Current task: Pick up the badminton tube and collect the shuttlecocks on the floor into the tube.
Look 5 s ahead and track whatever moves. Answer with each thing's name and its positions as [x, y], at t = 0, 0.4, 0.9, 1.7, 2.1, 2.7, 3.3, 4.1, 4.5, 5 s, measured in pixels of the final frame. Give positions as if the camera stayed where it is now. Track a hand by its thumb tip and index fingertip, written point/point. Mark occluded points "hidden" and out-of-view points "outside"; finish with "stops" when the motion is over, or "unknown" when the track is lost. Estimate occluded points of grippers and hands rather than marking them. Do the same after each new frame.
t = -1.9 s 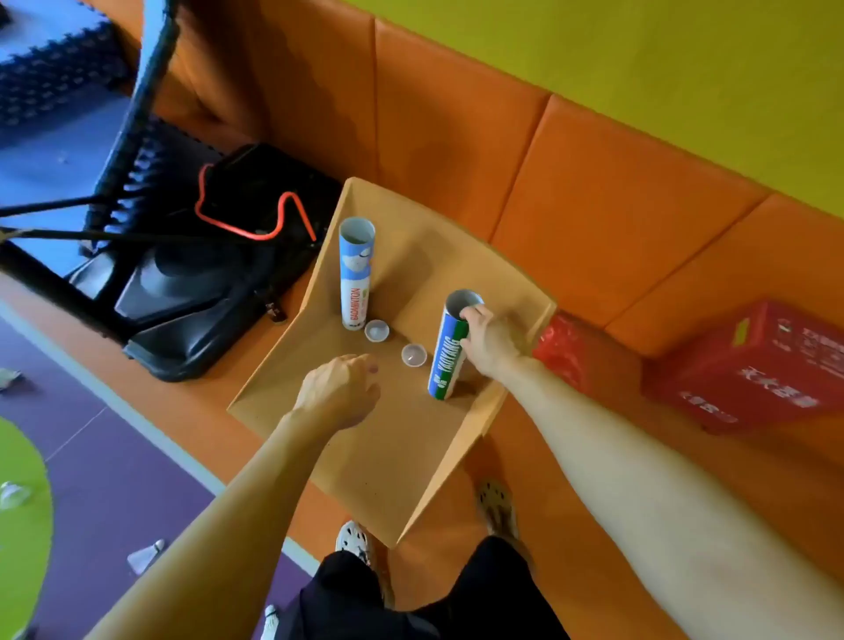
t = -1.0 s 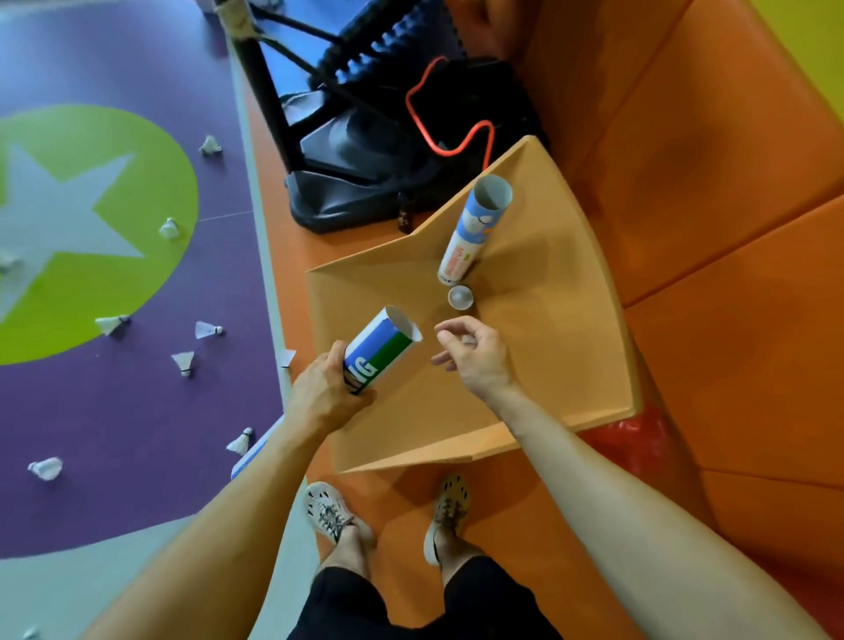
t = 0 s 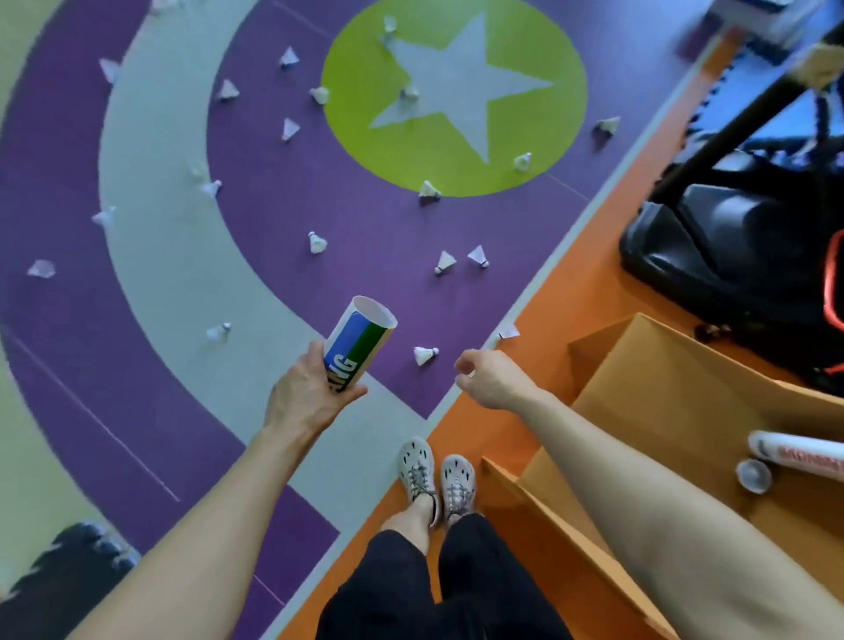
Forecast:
blue and green shuttlecock tube: [340, 363] [340, 398] [338, 375] [347, 340] [345, 327] [369, 305] [346, 299] [264, 331] [262, 337] [320, 295]
white feather shuttlecock: [425, 355] [425, 355] [419, 352] [386, 320] hidden hidden hidden hidden hidden hidden
white feather shuttlecock: [444, 261] [444, 261] [444, 261] [444, 261] [444, 261] [444, 261] [419, 260] [268, 280] hidden hidden
left hand: [366, 385]/[327, 362] [365, 402]/[339, 375] [361, 371]/[347, 350] [365, 350]/[358, 329] [369, 332]/[359, 309] [389, 312]/[383, 286] [362, 308]/[349, 284] [284, 330]/[260, 320] [282, 335]/[259, 322] [337, 299]/[320, 283]
right hand: [462, 375]/[460, 367] [432, 380]/[422, 370] [424, 357]/[424, 361] [390, 321]/[387, 325] [408, 310]/[406, 308] [433, 297]/[432, 293] [421, 260]/[423, 261] [279, 283]/[276, 283] [273, 319]/[269, 312] [376, 273]/[376, 273]

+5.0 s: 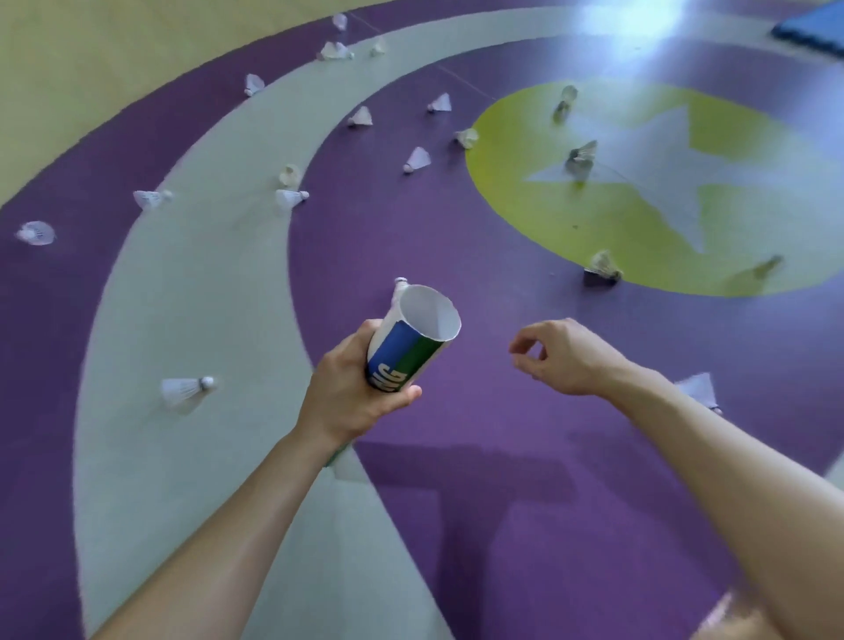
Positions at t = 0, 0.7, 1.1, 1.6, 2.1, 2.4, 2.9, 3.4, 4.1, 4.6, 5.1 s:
blue and green shuttlecock tube: [386, 369] [528, 379] [450, 373] [275, 339] [252, 321] [254, 300] [262, 306] [227, 306] [57, 381] [136, 353] [374, 253]
white feather shuttlecock: [400, 286] [400, 286] [400, 286] [400, 286] [381, 268] [346, 213] [314, 257] hidden hidden hidden hidden
left hand: [420, 391]/[394, 342] [548, 406]/[533, 361] [483, 390]/[462, 348] [321, 348]/[315, 312] [287, 328]/[276, 297] [284, 316]/[273, 283] [284, 326]/[274, 290] [257, 326]/[246, 283] [113, 380]/[79, 339] [170, 366]/[158, 328] [399, 272]/[391, 233]
right hand: [519, 358]/[517, 359] [701, 387]/[687, 363] [580, 347]/[573, 336] [418, 323]/[413, 306] [388, 260]/[383, 263] [364, 209]/[359, 205] [319, 231]/[320, 236] [251, 288]/[243, 254] [246, 357]/[234, 336] [256, 362]/[254, 346] [487, 281]/[489, 269]

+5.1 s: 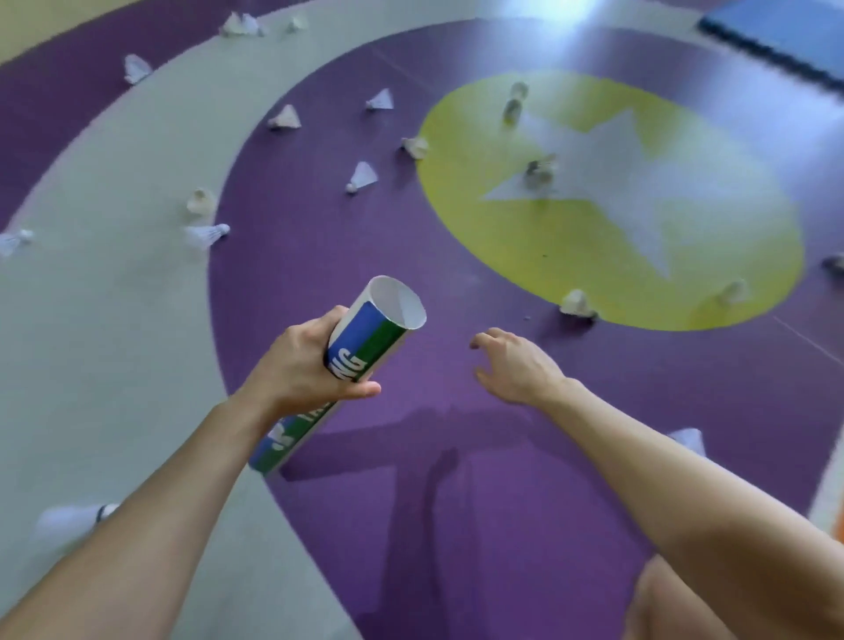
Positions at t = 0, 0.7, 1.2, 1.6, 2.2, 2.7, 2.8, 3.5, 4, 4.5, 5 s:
blue and green shuttlecock tube: [342, 369] [474, 248] [464, 227] [427, 208] [412, 198] [388, 169] [376, 180] [247, 207] [125, 231] [106, 224] [77, 226]
white feather shuttlecock: [576, 305] [576, 305] [563, 300] [533, 140] hidden hidden hidden hidden hidden hidden hidden
left hand: [377, 394]/[360, 338] [502, 271]/[511, 230] [487, 250]/[492, 217] [456, 229]/[451, 193] [443, 219]/[435, 182] [417, 181]/[393, 147] [397, 189]/[375, 163] [282, 205]/[250, 181] [163, 205]/[140, 181] [145, 192]/[98, 177] [122, 207]/[82, 190]
right hand: [477, 368]/[475, 347] [589, 314]/[574, 316] [577, 297]/[570, 306] [553, 133]/[557, 132] [485, 167]/[487, 159] [494, 161]/[491, 155] [483, 174]/[479, 171] [330, 221]/[320, 211] [300, 252]/[292, 243] [208, 203]/[208, 196] [196, 189]/[190, 182]

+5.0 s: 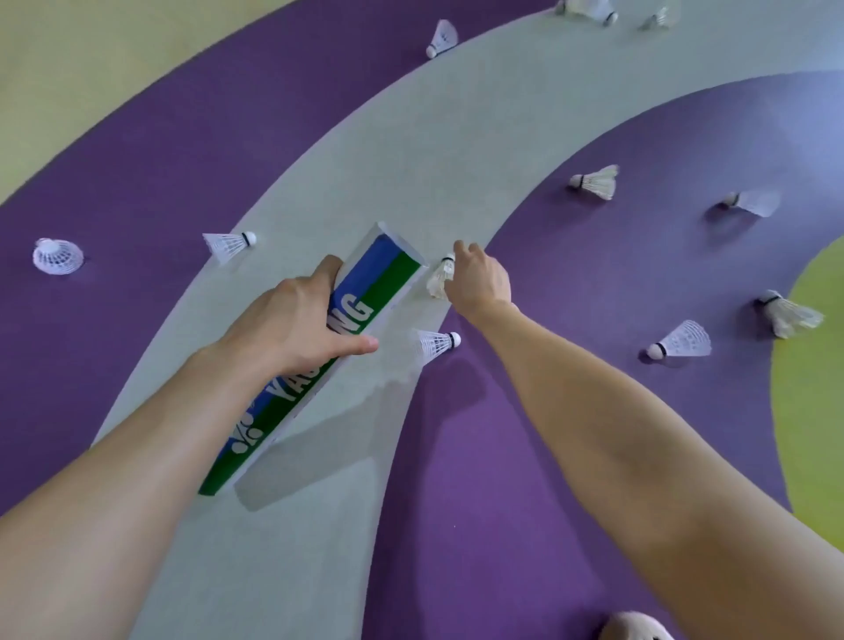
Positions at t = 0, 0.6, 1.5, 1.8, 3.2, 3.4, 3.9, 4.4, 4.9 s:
blue and green shuttlecock tube: [314, 354] [390, 226] [478, 170] [500, 165] [761, 190] [758, 206] [779, 224] outside outside
white feather shuttlecock: [442, 277] [569, 132] [542, 116] hidden hidden hidden hidden hidden hidden
white feather shuttlecock: [789, 313] [789, 313] [789, 313] [789, 313] [789, 313] [786, 319] outside outside outside
left hand: [378, 344]/[343, 291] [447, 239]/[413, 179] [512, 202]/[505, 139] [529, 198]/[525, 132] [756, 235]/[790, 178] [760, 246]/[791, 195] [772, 257]/[805, 214] outside outside
right hand: [464, 278]/[462, 262] [612, 125]/[601, 153] [641, 39]/[627, 40] [632, 125]/[599, 138] outside [815, 312]/[828, 332] outside outside outside

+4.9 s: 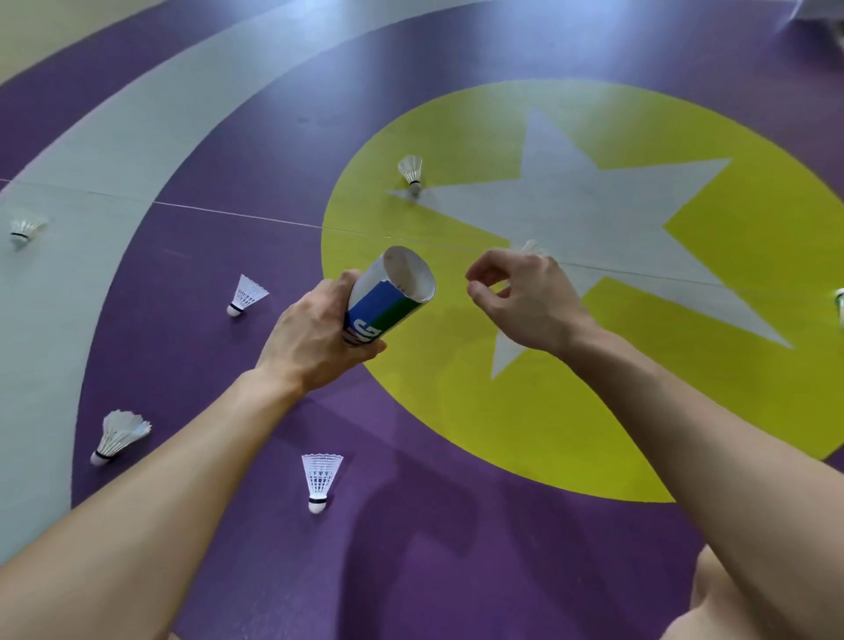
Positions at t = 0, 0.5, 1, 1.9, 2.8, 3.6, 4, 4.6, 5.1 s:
blue and green shuttlecock tube: [361, 322] [366, 303] [107, 426] outside outside outside outside outside outside
white feather shuttlecock: [120, 434] [120, 434] [120, 434] [120, 434] outside hidden hidden hidden hidden
left hand: [386, 342]/[366, 281] [396, 325]/[365, 263] [175, 419]/[111, 365] [3, 506]/outside outside outside outside outside outside
right hand: [474, 284]/[471, 280] [478, 319]/[474, 308] [300, 393]/[296, 371] [73, 432]/[88, 408] outside outside outside outside [52, 398]/[44, 381]

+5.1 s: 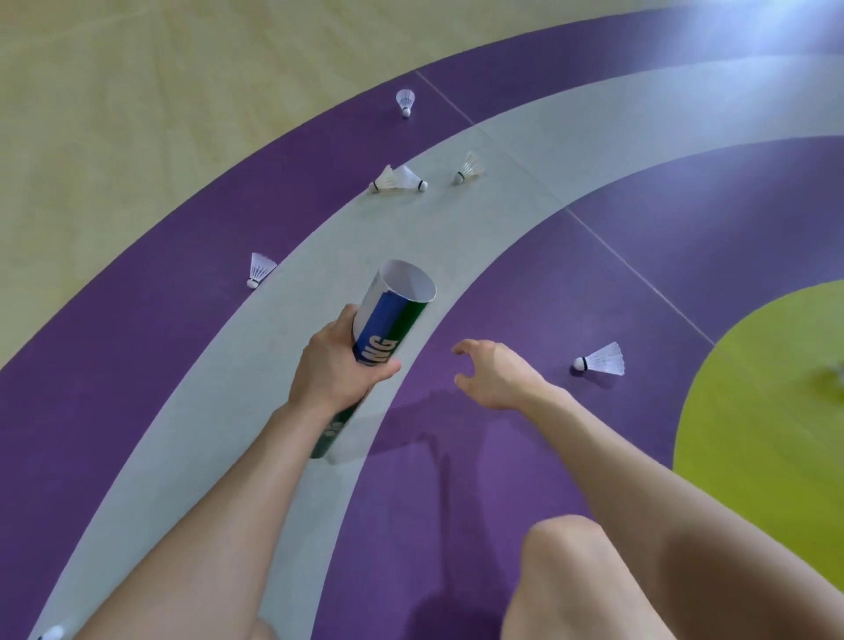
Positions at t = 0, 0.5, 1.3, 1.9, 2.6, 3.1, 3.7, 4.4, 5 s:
blue and green shuttlecock tube: [372, 354] [298, 247] [297, 175] [317, 147] [320, 123] [353, 164] [356, 156] [382, 178] [410, 165]
white feather shuttlecock: [384, 179] [384, 179] [384, 179] [384, 179] [410, 78] hidden hidden hidden hidden
white feather shuttlecock: [468, 168] [468, 168] [468, 168] [468, 168] [468, 168] [468, 168] [468, 168] [468, 172] [468, 95]
left hand: [401, 364]/[370, 328] [327, 258]/[317, 214] [328, 168]/[314, 148] [341, 155]/[325, 137] [346, 132]/[339, 107] [380, 176]/[370, 150] [376, 171]/[366, 144] [394, 190]/[387, 166] [420, 180]/[407, 150]
right hand: [462, 373]/[458, 347] [413, 292]/[411, 277] [410, 179]/[411, 171] [388, 183]/[398, 175] [422, 81]/[420, 83] [400, 122]/[395, 119] [453, 160]/[447, 162] [469, 176]/[472, 177] [483, 96]/[479, 101]

